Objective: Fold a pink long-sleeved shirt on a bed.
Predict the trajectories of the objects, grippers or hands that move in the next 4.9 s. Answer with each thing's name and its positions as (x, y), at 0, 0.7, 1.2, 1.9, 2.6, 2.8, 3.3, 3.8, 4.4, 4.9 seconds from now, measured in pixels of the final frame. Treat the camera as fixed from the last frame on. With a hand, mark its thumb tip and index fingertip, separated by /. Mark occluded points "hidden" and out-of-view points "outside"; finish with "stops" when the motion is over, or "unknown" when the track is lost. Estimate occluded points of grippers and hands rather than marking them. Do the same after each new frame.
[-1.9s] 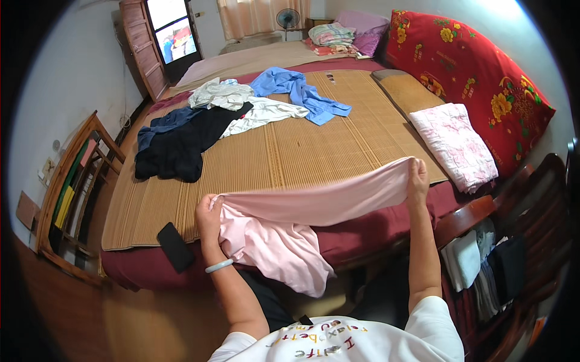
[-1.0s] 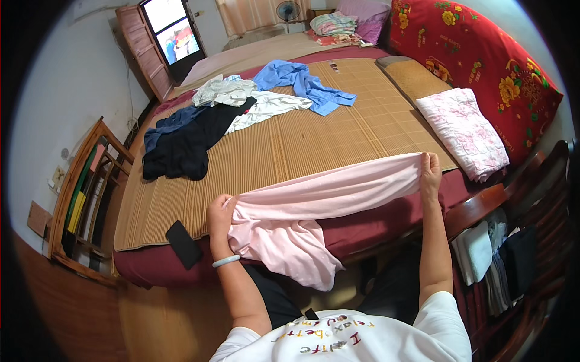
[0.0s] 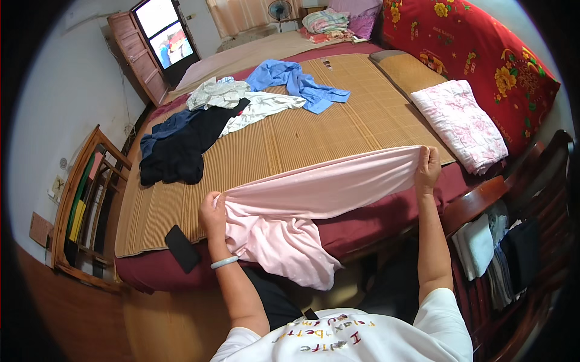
pink long-sleeved shirt: (299, 210) (268, 229) (295, 234) (291, 239) (292, 238) (292, 240) (292, 248) (265, 229) (252, 232) (247, 268)
left hand: (225, 193)/(221, 197) (326, 217)/(320, 199) (303, 211)/(296, 202) (303, 219)/(297, 211) (299, 221)/(290, 213) (298, 223)/(288, 213) (307, 237)/(299, 202) (197, 200)/(198, 195) (134, 245)/(140, 232) (135, 278)/(136, 267)
right hand: (425, 146)/(422, 153) (315, 212)/(320, 199) (331, 201)/(334, 179) (330, 211)/(334, 197) (335, 210)/(340, 204) (334, 212)/(342, 207) (321, 225)/(329, 215) (327, 212)/(326, 198) (310, 255)/(315, 245) (352, 295)/(350, 283)

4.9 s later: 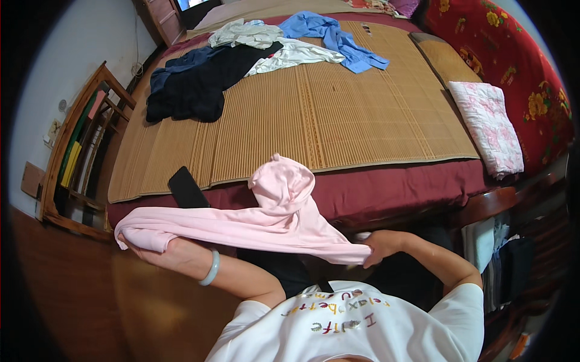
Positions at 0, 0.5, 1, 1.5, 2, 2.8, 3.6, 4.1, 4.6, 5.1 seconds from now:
pink long-sleeved shirt: (272, 224) (316, 203) (324, 197) (327, 195) (339, 191) (332, 194) (346, 191) (328, 197) (330, 200) (334, 200)
left hand: (134, 233)/(135, 217) (115, 244)/(118, 235) (120, 237)/(117, 236) (253, 133)/(252, 135) (263, 133)/(262, 135) (267, 133)/(265, 136) (266, 134)/(266, 135) (267, 134)/(266, 135) (261, 133)/(261, 133) (257, 133)/(259, 134)
right hand: (368, 267)/(365, 254) (421, 162)/(421, 141) (419, 142)/(421, 138) (395, 133)/(400, 133) (426, 176)/(428, 173) (398, 135)/(402, 135) (460, 191)/(458, 190) (389, 147)/(389, 142) (417, 186)/(415, 179) (421, 192)/(416, 186)

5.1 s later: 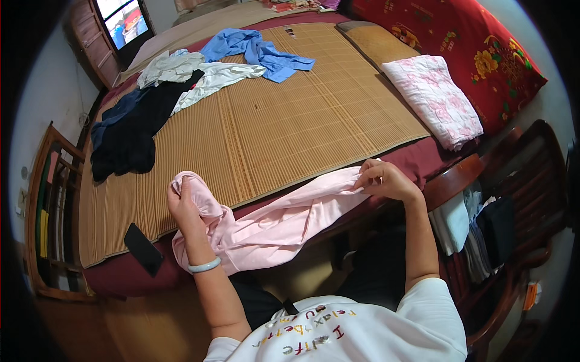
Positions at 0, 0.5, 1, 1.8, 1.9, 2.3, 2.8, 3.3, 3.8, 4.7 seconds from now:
pink long-sleeved shirt: (272, 228) (274, 229) (275, 229) (276, 229) (276, 230) (273, 232) (268, 254) (288, 291) (267, 340) (187, 134)
right hand: (366, 193)/(360, 188) (358, 182)/(355, 180) (360, 189)/(352, 179) (352, 208)/(356, 195) (354, 206)/(356, 193) (354, 195)/(350, 186) (379, 159)/(383, 153) (450, 96)/(449, 91) (459, 109)/(456, 111) (349, 89)/(351, 89)

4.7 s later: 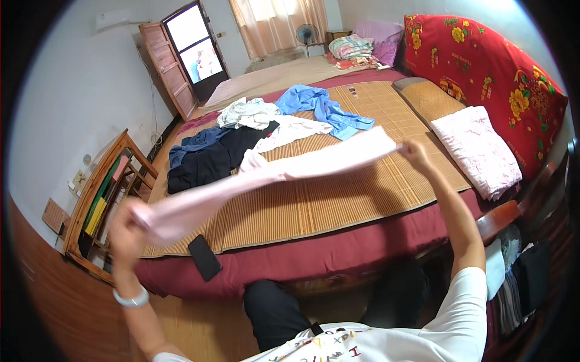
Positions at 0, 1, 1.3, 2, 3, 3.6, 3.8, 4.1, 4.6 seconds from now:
pink long-sleeved shirt: (276, 172) (325, 203) (329, 197) (320, 202) (324, 202) (332, 197) stops
left hand: (139, 220)/(140, 209) (343, 311)/(339, 307) (357, 262)/(362, 252) (265, 185)/(259, 181) (308, 194)/(299, 175) (289, 196)/(276, 183) unknown
right hand: (399, 149)/(401, 148) (422, 197)/(424, 190) (372, 178)/(378, 167) (389, 170)/(398, 159) (389, 170)/(398, 159) (370, 172)/(379, 162) (313, 201)/(314, 185) (354, 180)/(359, 166) (353, 186)/(358, 173)

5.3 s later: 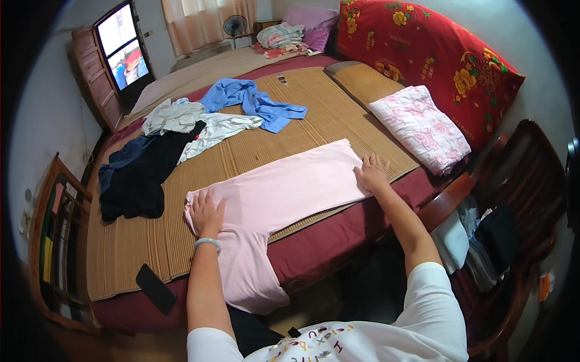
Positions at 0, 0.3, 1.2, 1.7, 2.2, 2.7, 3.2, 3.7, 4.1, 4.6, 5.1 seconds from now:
pink long-sleeved shirt: (272, 197) (272, 197) (262, 209) (256, 212) (255, 208) (245, 211) (252, 211) (245, 215) (253, 211) (256, 209) (243, 210)
left hand: (223, 202)/(209, 190) (224, 202)/(209, 190) (184, 205)/(188, 211) (217, 246)/(209, 252) (217, 249)/(209, 253) (223, 237)/(207, 226) (247, 248)/(222, 228) (242, 251)/(220, 229) (243, 245)/(226, 224) (253, 247)/(242, 224) (209, 220)/(223, 218)
right hand: (352, 168)/(364, 155) (264, 212)/(263, 192) (323, 173)/(331, 158) (317, 169)/(325, 159) (199, 217)/(197, 198) unknown

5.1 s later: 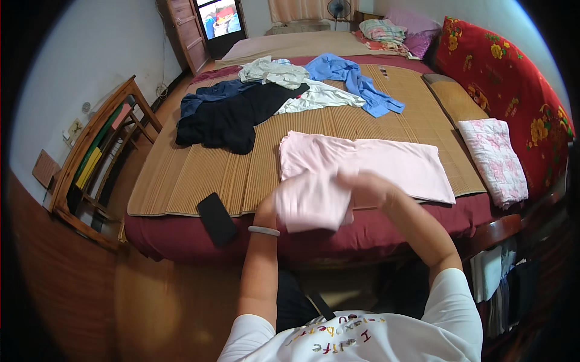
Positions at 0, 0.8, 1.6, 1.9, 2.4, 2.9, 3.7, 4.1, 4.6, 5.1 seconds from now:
pink long-sleeved shirt: (353, 167) (352, 164) (356, 169) (354, 178) stops
left hand: (304, 170)/(313, 175) (299, 181)/(294, 168) (288, 201)/(289, 183) (290, 212)/(289, 202) (305, 191)/(294, 192) (301, 179)/(291, 181) (297, 196)/(287, 196) (298, 222)/(297, 204) (295, 210)/(289, 203) (308, 187)/(295, 184)
right hand: (342, 173)/(321, 181) (342, 166)/(345, 158) (345, 199)/(355, 197) (351, 213)/(360, 213) (347, 172)/(360, 165) (355, 159)/(361, 155) (354, 214)/(356, 183) (354, 223)/(351, 184) (359, 198)/(358, 181) (348, 149)/(355, 140)

